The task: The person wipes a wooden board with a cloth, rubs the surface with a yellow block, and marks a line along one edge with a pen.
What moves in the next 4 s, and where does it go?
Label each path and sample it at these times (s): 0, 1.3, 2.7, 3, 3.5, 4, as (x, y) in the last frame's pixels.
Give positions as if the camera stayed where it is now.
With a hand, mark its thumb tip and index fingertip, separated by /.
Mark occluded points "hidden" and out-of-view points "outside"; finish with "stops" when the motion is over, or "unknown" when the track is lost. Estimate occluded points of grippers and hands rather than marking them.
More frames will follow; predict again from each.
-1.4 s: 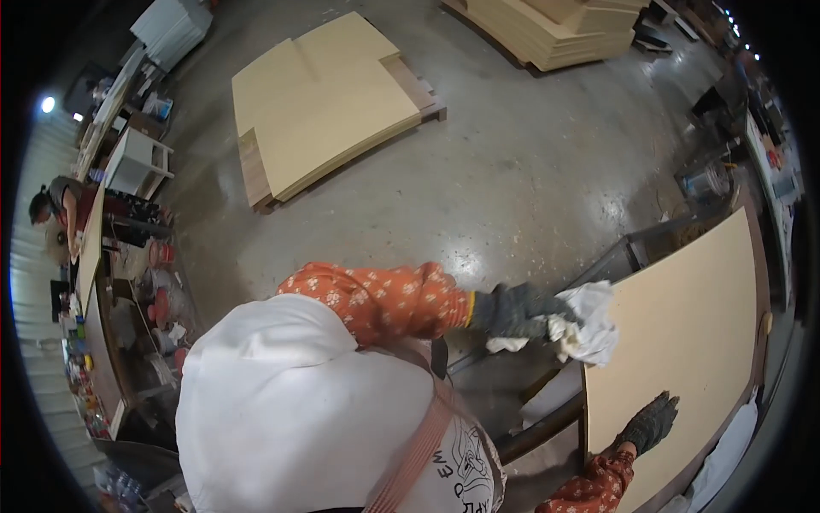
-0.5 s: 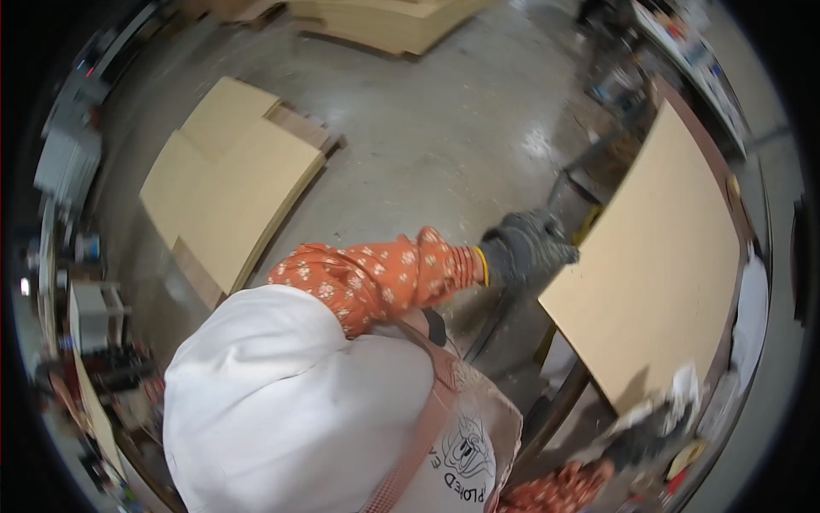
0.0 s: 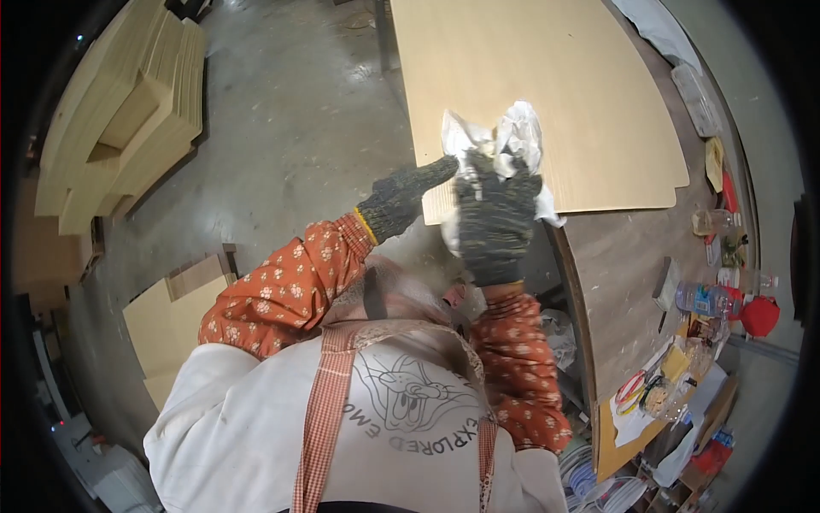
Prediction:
white cloth: (500, 147) (624, 201) (581, 156) (655, 185) (662, 186) (580, 166)
light wooden board: (525, 90) (513, 106) (524, 103) (534, 101) (532, 110) (543, 112)
left hand: (451, 180)/(470, 154) (412, 209)/(431, 187) (362, 199)/(369, 182) (362, 186)/(366, 174) (373, 196)/(370, 174) (397, 211)/(412, 178)
right hand: (477, 184)/(491, 148) (588, 194)/(606, 184) (568, 179)/(580, 157) (620, 186)/(629, 170) (641, 181)/(650, 170) (552, 185)/(560, 159)

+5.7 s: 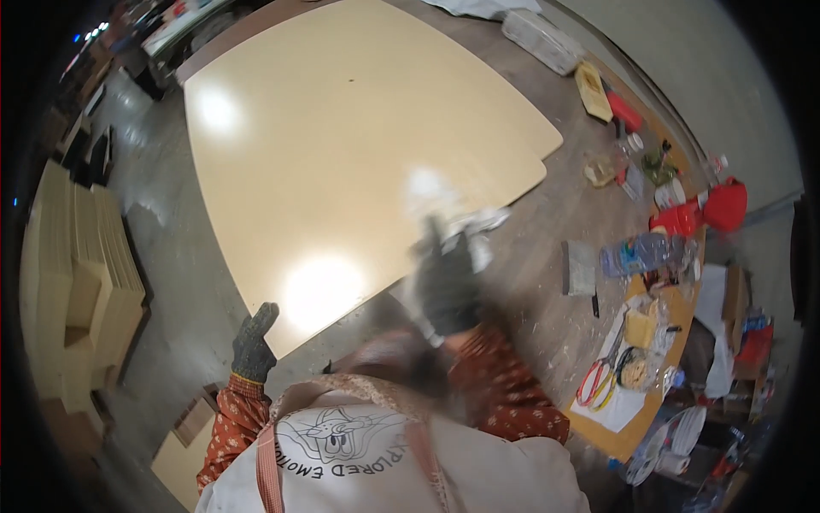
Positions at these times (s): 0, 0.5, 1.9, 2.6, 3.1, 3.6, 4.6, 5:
white cloth: (448, 218) (534, 170) (359, 240) (515, 181) (507, 188) (476, 167) (458, 156) (458, 159)
yellow block: (639, 328) (639, 328) (639, 328) (639, 328) (639, 328) (645, 325) (570, 217) (567, 203)
light wooden board: (352, 167) (340, 158) (407, 156) stops
left hand: (271, 337)/(279, 309) (263, 317)/(254, 293) (356, 280)/(345, 238) (491, 207)/(506, 182) (518, 181)/(516, 159) (467, 139)/(470, 129) (440, 149)/(446, 132) (440, 155)/(445, 137)
right hand: (432, 249)/(429, 218) (511, 178)/(518, 163) (442, 316)/(445, 281) (520, 290)/(533, 268) (636, 354)/(646, 343) (633, 336)/(662, 328) (569, 220)/(583, 209) (566, 210)/(574, 194)

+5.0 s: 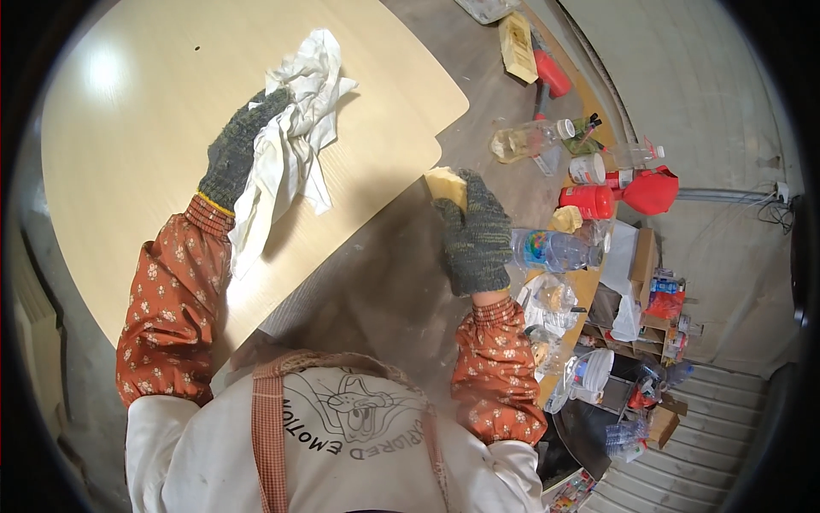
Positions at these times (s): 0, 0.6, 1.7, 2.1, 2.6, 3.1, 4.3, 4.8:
white cloth: (297, 128) (288, 126) (263, 119) (278, 122) (281, 126) (276, 121) (139, 262) (106, 342)
yellow block: (447, 190) (445, 185) (367, 230) (425, 186) (345, 253) (282, 305) (263, 333) (227, 354)
left hand: (271, 128)/(281, 98) (257, 125)/(268, 98) (235, 117)/(245, 95) (235, 114)/(240, 96) (256, 109)/(269, 86) (247, 101)/(261, 82) (111, 269)/(108, 237) (86, 336)/(92, 320)
right hand: (445, 197)/(459, 174) (447, 197)/(460, 167) (369, 245)/(387, 209) (409, 194)/(433, 167) (337, 272)/(352, 238) (293, 313)/(300, 278) (240, 369)/(242, 337) (213, 376)/(216, 353)

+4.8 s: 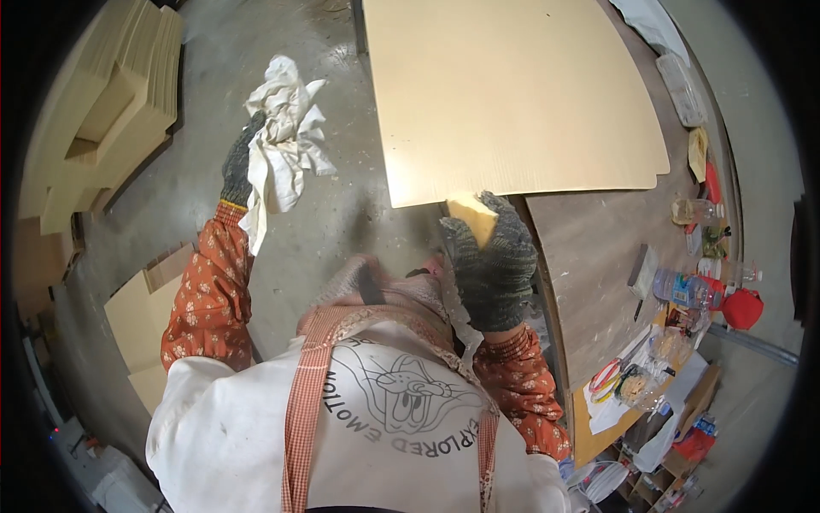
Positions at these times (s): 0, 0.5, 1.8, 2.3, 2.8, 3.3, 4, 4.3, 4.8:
white cloth: (282, 139) (308, 137) (513, 140) (586, 155) (641, 165) (596, 127) (585, 114) (594, 118) (606, 127)
yellow block: (473, 217) (533, 225) (640, 354) (640, 354) (640, 354) (638, 347) (632, 343) (629, 352) (655, 295)
left hand: (267, 114)/(287, 110) (285, 133)/(292, 118) (490, 187)/(513, 160) (561, 184)/(578, 177) (624, 184)/(637, 178) (617, 119)/(616, 104) (596, 99)/(598, 85) (609, 102)/(604, 90) (607, 116)/(625, 111)
right hand: (442, 226)/(466, 209) (519, 233)/(543, 220) (624, 272)/(640, 266) (616, 270)/(632, 265) (627, 283)/(643, 281) (654, 331)/(667, 332) (640, 335)/(659, 336) (620, 350)/(645, 352) (663, 299)/(677, 297)

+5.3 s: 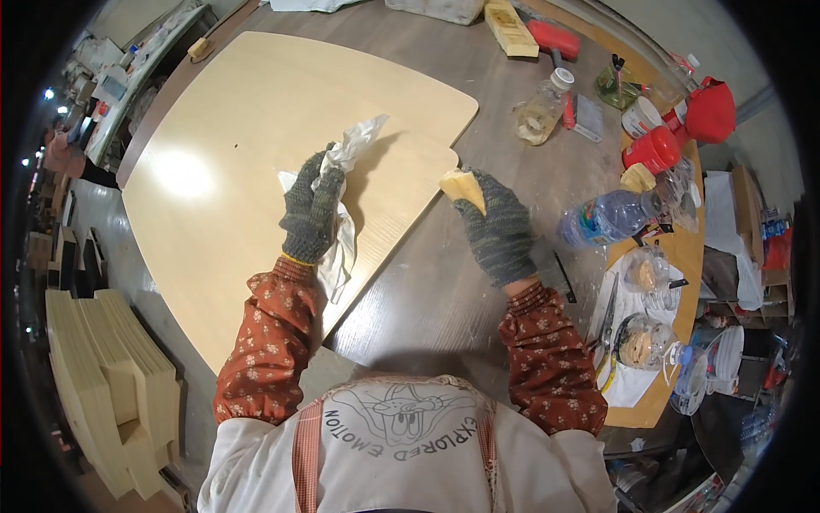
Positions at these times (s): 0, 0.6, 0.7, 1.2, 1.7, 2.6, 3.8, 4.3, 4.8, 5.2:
white cloth: (341, 192) (341, 194) (342, 194) (339, 193) (342, 191) (390, 202) (421, 191) (366, 195) (371, 232) (359, 246)
yellow block: (463, 190) (438, 210) (463, 183) (441, 196) (470, 169) (557, 249) (620, 247) (606, 313) stops
blue-tinted plastic water bottle: (607, 218) (607, 218) (607, 218) (607, 218) (607, 218) (607, 218) (607, 218) (585, 203) (477, 215) (479, 206)
left hand: (333, 199)/(337, 165) (335, 200)/(339, 166) (337, 198)/(336, 162) (331, 174)/(328, 148) (345, 189)/(339, 157) (385, 219)/(395, 193) (427, 217)/(445, 198) (339, 187)/(349, 172) (347, 226)/(364, 205) (328, 217)/(355, 198)
right hand: (462, 201)/(473, 175) (447, 219)/(448, 187) (462, 198)/(467, 170) (447, 207)/(452, 176) (471, 179)/(481, 150) (566, 269)/(582, 244) (597, 230)/(645, 226) (556, 203)/(577, 178) (470, 218)/(440, 181) (457, 218)/(430, 186)

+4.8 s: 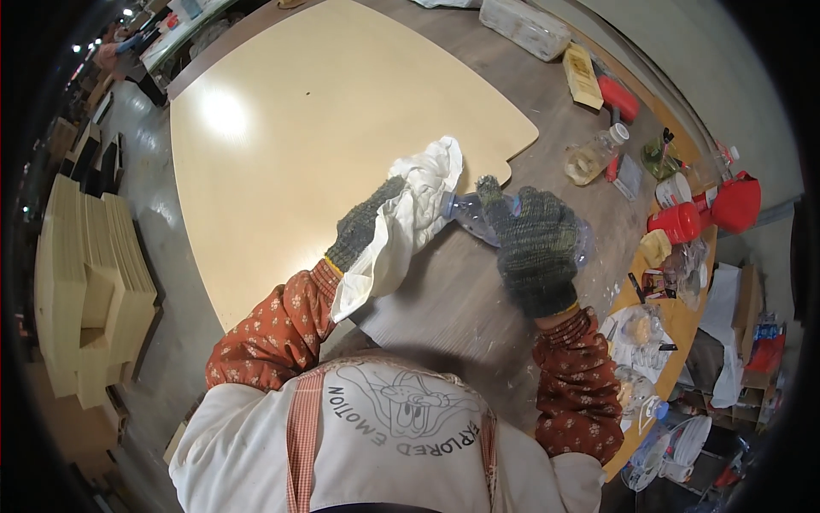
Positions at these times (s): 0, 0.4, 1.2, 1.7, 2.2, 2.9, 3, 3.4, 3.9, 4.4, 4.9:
white cloth: (407, 215) (403, 218) (405, 228) (434, 168) (431, 223) (392, 251) (346, 280) (402, 217) (327, 294) (426, 214) (232, 355)
blue-tinted plastic water bottle: (519, 223) (525, 214) (511, 232) (604, 222) (606, 230) stops
left hand: (387, 202)/(408, 189) (385, 182)/(414, 174) (403, 180)/(427, 182) (458, 154)/(462, 113) (406, 254)/(431, 231) (377, 281)/(396, 266) (325, 309)/(349, 294) (443, 252)/(454, 229) (313, 329)/(332, 303) (454, 244)/(462, 225) (244, 379)/(247, 359)
right hand: (511, 225)/(497, 183) (503, 219)/(491, 182) (493, 239)/(481, 197) (577, 219)/(594, 195) (586, 225)/(624, 221) (552, 203)/(596, 183) (497, 166)/(524, 134) (413, 142)/(407, 114) (424, 135)/(422, 110) (438, 117)/(434, 97) (437, 120)/(435, 102)

